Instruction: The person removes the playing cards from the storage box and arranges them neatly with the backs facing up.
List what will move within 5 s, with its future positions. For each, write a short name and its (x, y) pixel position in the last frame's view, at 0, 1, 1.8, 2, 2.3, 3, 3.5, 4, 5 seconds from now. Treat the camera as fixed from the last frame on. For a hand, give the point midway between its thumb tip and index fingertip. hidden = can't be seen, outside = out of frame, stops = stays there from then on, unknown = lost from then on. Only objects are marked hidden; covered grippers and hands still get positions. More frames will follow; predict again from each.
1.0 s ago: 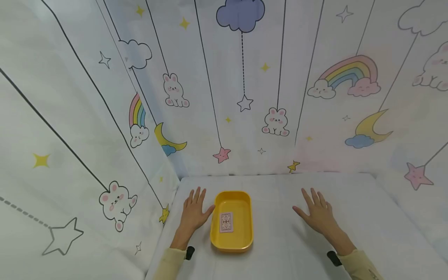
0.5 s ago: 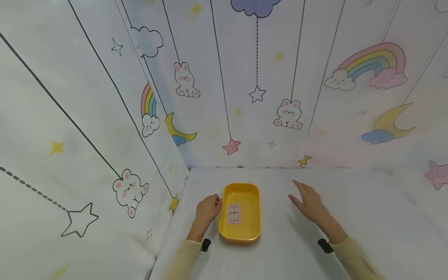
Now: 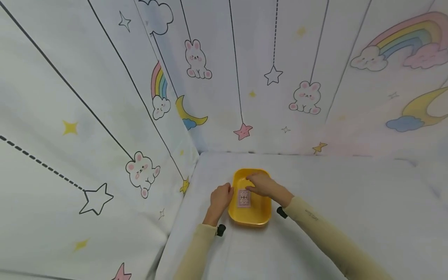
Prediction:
pink-backed playing card: (244, 198) (243, 198) (245, 197) (254, 194) (278, 192) (297, 205) stops
right hand: (248, 185) (244, 190) (247, 191) (255, 188) (279, 185) (298, 200) (300, 201) (293, 192) (244, 201)

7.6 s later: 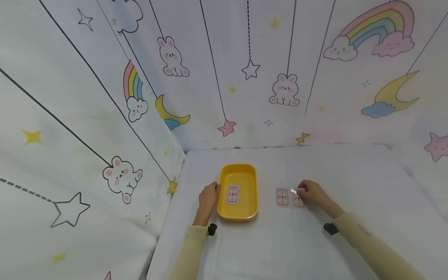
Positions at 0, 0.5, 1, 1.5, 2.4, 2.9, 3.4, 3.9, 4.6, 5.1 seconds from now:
pink-backed playing card: (232, 195) (232, 195) (232, 195) (232, 195) (232, 195) (231, 194) (236, 190) (271, 192) (317, 199) (314, 198)
right hand: (300, 192) (299, 191) (299, 192) (278, 177) (233, 194) (233, 183) (240, 184) (273, 184) (318, 192) (316, 192)

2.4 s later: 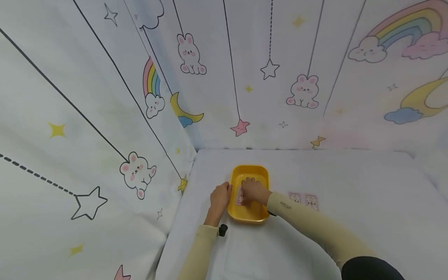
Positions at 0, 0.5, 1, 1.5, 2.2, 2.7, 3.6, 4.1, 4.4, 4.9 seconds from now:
pink-backed playing card: (241, 196) (243, 195) (248, 192) (284, 196) (333, 206) (330, 204) stops
right hand: (244, 195) (245, 185) (253, 186) (287, 188) (334, 199) (332, 198) (331, 199) (327, 198) (295, 178) (246, 191)

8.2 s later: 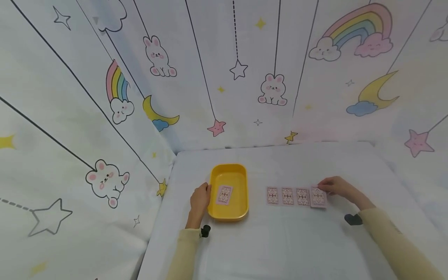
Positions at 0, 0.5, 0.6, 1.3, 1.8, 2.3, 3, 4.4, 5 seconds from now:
pink-backed playing card: (225, 195) (225, 195) (225, 195) (225, 195) (225, 195) (225, 195) (225, 195) (223, 193) (261, 186)
right hand: (321, 188) (323, 191) (323, 191) (320, 189) (321, 188) (295, 172) (229, 174) (224, 187) (261, 179)

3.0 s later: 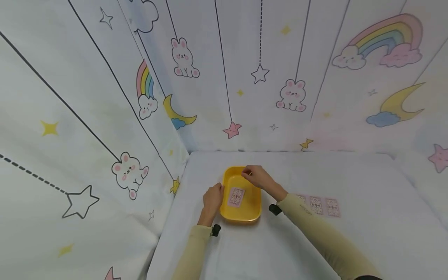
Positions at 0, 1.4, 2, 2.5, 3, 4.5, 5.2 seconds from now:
pink-backed playing card: (236, 197) (236, 194) (275, 190) (329, 203) (353, 210) stops
right hand: (244, 176) (238, 189) (276, 183) (331, 195) (356, 202) (356, 203) (340, 184)

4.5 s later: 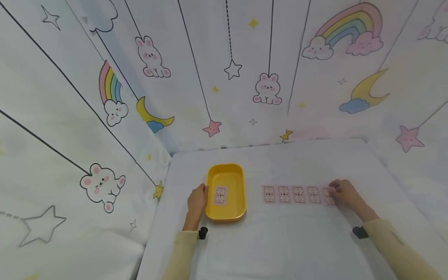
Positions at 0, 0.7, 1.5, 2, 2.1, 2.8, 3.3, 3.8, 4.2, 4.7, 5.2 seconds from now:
pink-backed playing card: (221, 195) (221, 195) (221, 195) (221, 195) (221, 195) (220, 192) (235, 183) (274, 184) (311, 186) (346, 195) (349, 197)
right hand: (333, 189) (317, 173) (225, 177) (221, 197) (221, 197) (226, 185) (239, 176) (280, 176) (318, 178) (351, 186) (353, 190)

